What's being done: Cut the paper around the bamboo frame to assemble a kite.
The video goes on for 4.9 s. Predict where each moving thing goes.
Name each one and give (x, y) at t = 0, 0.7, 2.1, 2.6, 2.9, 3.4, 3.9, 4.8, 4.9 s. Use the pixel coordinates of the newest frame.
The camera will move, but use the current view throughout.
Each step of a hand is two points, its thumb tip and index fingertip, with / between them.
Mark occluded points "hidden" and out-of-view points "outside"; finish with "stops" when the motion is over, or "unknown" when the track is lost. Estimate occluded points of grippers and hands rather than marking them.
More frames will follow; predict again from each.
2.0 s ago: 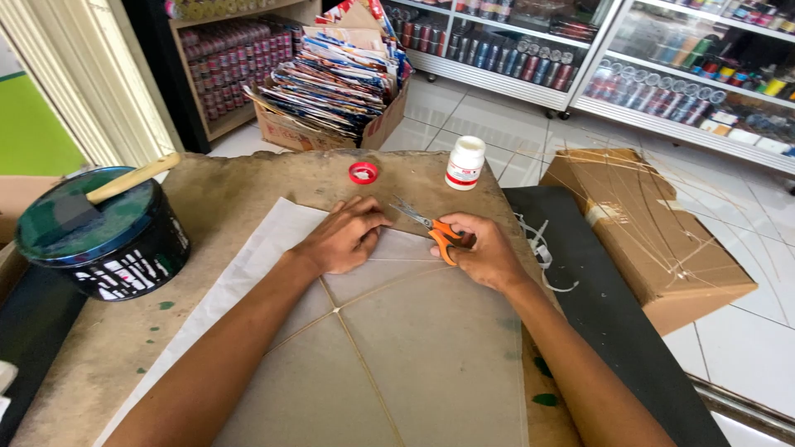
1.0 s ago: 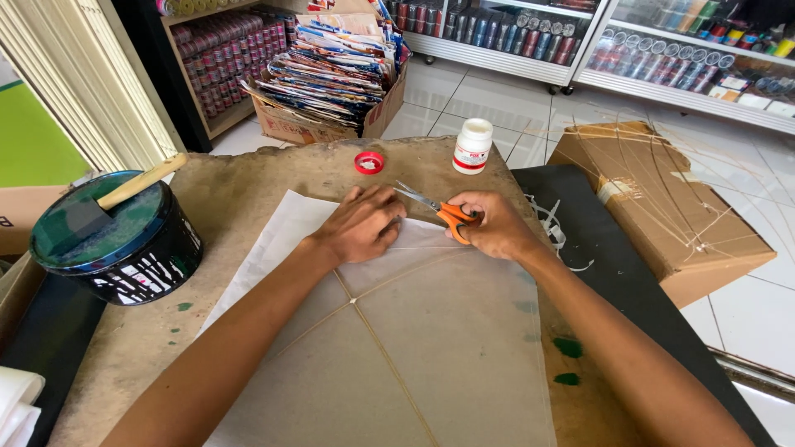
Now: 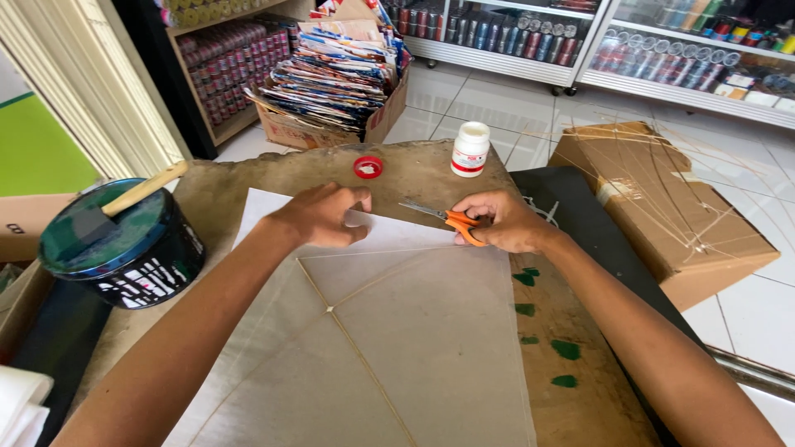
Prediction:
orange-handled scissors: (450, 219) (445, 222) (497, 222) (497, 229) (496, 226) (495, 223) (491, 223) stops
white paper kite with bamboo frame: (348, 328) (345, 338) (327, 326) (322, 324) (319, 324) (318, 326) stops
left hand: (362, 233)/(362, 219) (315, 256)/(327, 232) (403, 234)/(399, 228) (417, 229)/(415, 232) (421, 231)/(421, 234) (430, 227)/(433, 232) stops
right hand: (455, 245)/(449, 213) (451, 245)/(442, 217) (508, 248)/(489, 220) (510, 251)/(494, 225) (509, 245)/(493, 222) (508, 241)/(493, 218) (505, 244)/(488, 218) stops

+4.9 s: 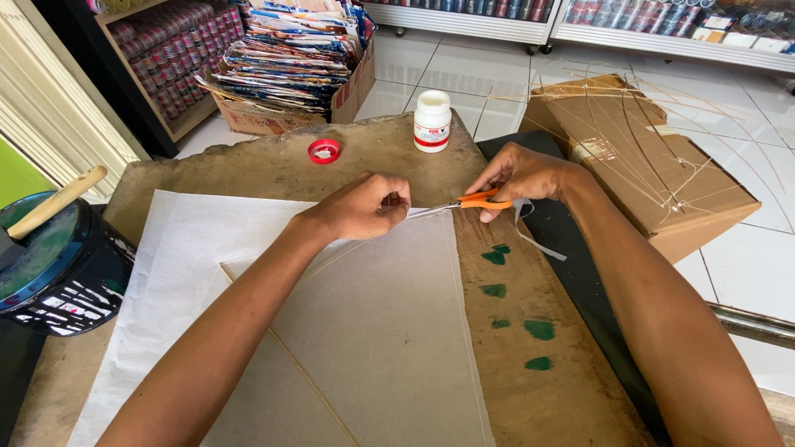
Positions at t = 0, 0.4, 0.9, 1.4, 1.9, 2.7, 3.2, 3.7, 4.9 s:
white paper kite with bamboo frame: (286, 329) (279, 327) (277, 330) (276, 331) (273, 336) (266, 330) stops
right hand: (484, 223)/(462, 194) (481, 222)/(461, 190) (482, 222)/(464, 190) (481, 227)/(459, 195) (482, 230)/(458, 195) (477, 232)/(456, 195) (475, 228)/(453, 197) (476, 227)/(457, 197) (470, 237)/(453, 205)

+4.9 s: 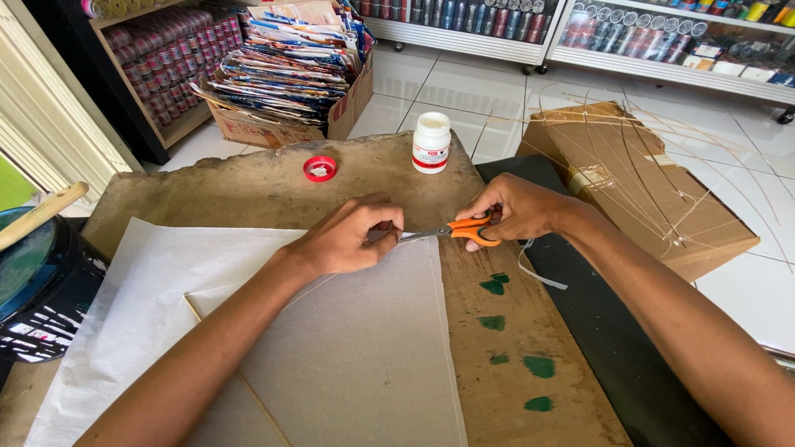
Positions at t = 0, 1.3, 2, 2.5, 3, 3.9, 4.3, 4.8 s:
orange-handled scissors: (453, 230) (443, 230) (436, 230) (438, 229) (442, 232) (441, 234) stops
white paper kite with bamboo frame: (253, 355) (253, 359) (255, 358) (257, 356) (263, 357) (264, 358) (269, 353) (270, 352)
right hand: (467, 259)/(450, 226) (458, 260)/(440, 224) (451, 265)/(436, 230) (454, 268)/(439, 233) (459, 269)/(439, 235) (460, 265)/(437, 233) (454, 269)/(434, 235) (452, 266)/(432, 233)

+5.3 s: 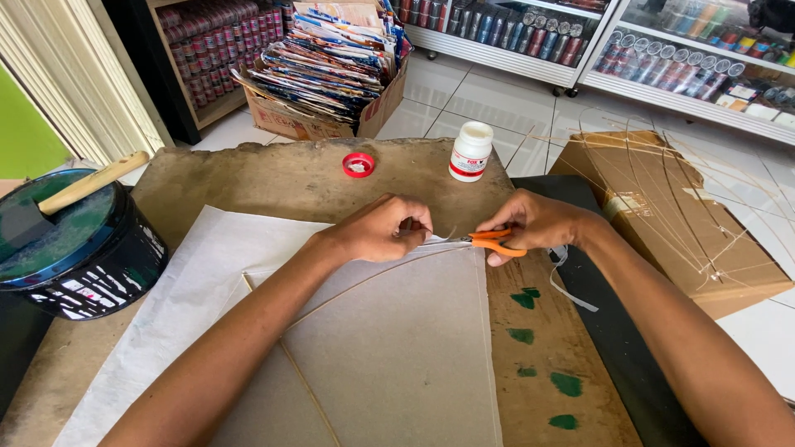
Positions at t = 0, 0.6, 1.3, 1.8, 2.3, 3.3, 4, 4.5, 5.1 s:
left hand: (422, 237)/(427, 240) (422, 231)/(429, 237) (421, 230)/(427, 235) (422, 230)/(429, 235) (423, 233)/(428, 239) (424, 233)/(430, 236) (422, 231)/(429, 235) (414, 227)/(392, 238) (417, 228)/(391, 238)
right hand: (490, 275)/(470, 243) (495, 259)/(469, 242) (494, 260)/(467, 241) (494, 261)/(467, 240) (489, 260)/(462, 239) (482, 259)/(455, 237) (478, 257)/(451, 236) stops

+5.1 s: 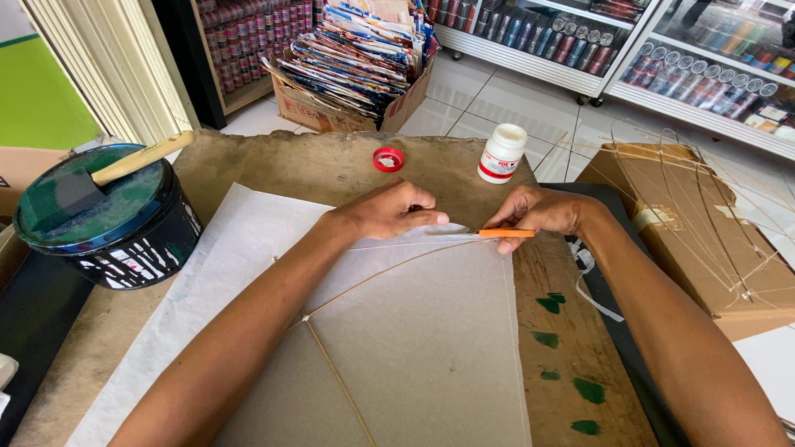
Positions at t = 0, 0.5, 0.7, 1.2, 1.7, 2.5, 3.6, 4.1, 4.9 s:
orange-handled scissors: (484, 233) (481, 233) (481, 232) (478, 233) (475, 234) (470, 235) (464, 236) (460, 237) (453, 236)
right hand: (499, 257)/(473, 238) (496, 257)/(470, 238) (495, 259)/(469, 239) (494, 258)/(468, 239) (492, 259)/(465, 239) (487, 260)/(459, 243) (480, 260)/(455, 245) (475, 260)/(450, 245) (469, 258)/(446, 245)

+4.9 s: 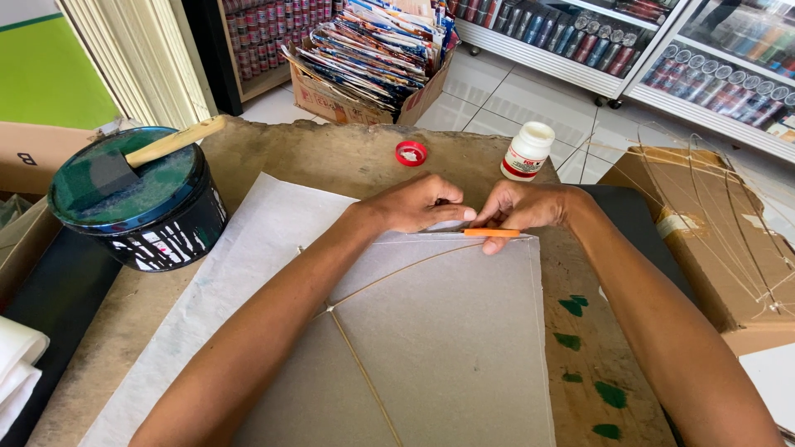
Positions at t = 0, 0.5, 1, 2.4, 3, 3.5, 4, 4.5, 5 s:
orange-handled scissors: (471, 232) (468, 232) (466, 233) (472, 235) (478, 248) (478, 252) (482, 241) (484, 243) (473, 238)
white paper kite with bamboo frame: (348, 327) (349, 327) (350, 327) (354, 328) (362, 327) stops
left hand: (472, 218)/(444, 224) (473, 222)/(445, 227) (474, 223)/(450, 229) (447, 205)/(410, 221) (451, 202)/(414, 220) (460, 212)/(427, 221) (461, 209)/(427, 220) (460, 205)/(421, 217) (458, 198)/(419, 213)
right hand: (486, 255)/(463, 241) (484, 255)/(463, 241) (483, 256)/(471, 246) (484, 263)/(473, 256) (493, 277)/(488, 270) (501, 278)/(481, 271) (498, 267)/(474, 253) (498, 269)/(483, 259) (491, 262)/(477, 253)

